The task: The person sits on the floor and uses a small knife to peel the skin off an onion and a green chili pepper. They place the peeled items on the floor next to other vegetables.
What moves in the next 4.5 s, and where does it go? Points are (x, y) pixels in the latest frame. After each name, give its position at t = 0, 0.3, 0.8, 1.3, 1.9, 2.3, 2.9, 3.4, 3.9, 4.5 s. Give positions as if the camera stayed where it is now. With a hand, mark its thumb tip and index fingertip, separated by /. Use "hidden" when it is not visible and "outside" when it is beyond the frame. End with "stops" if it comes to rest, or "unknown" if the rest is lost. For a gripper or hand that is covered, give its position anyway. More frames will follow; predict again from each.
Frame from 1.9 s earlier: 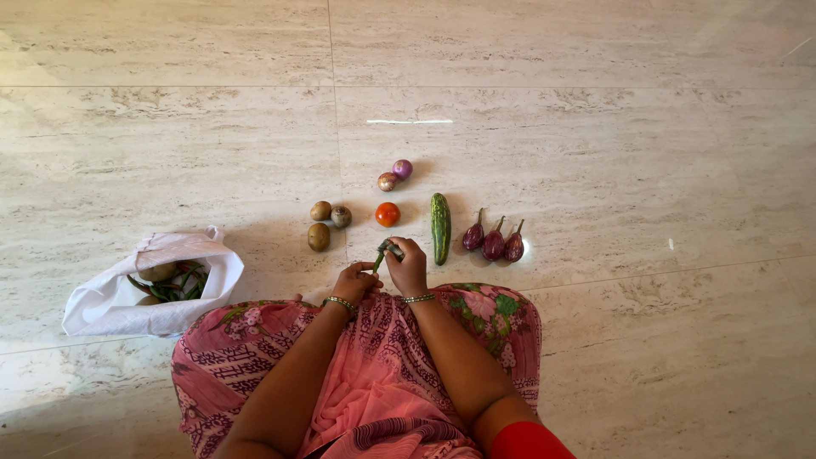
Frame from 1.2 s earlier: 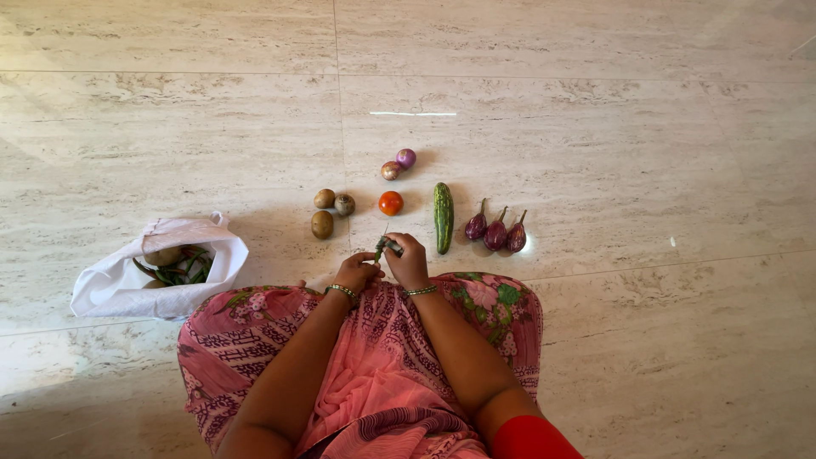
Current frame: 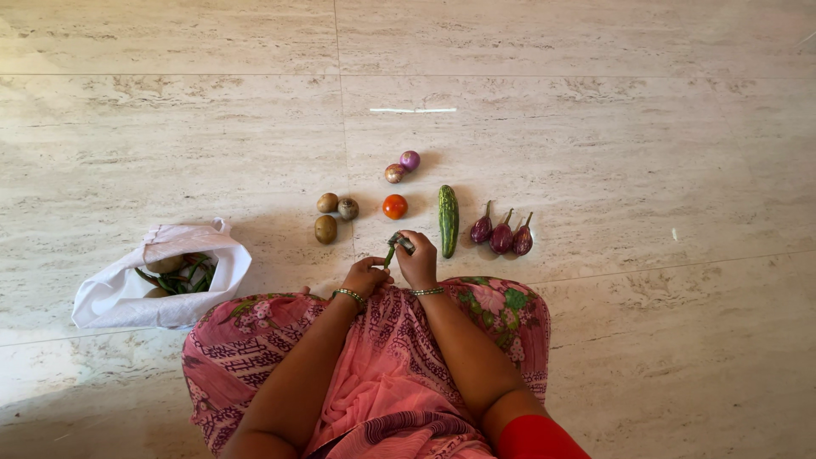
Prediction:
green chili pepper: (389, 256) (387, 256) (378, 248) (391, 253) (378, 247) (377, 248) (390, 254) (375, 248) (386, 255) (376, 247)
small dark knife: (402, 242) (401, 245) (387, 257) (402, 239) (386, 254) (385, 254) (402, 240) (384, 257) (397, 246) (392, 245)
right hand: (397, 244)/(400, 233) (394, 248)/(397, 236) (383, 259)/(381, 246) (397, 242)/(400, 230) (382, 258)/(380, 245) (383, 258)/(381, 245) (397, 243)/(399, 234) (380, 261)/(378, 253) (394, 249)/(396, 239) (386, 252)/(390, 241)

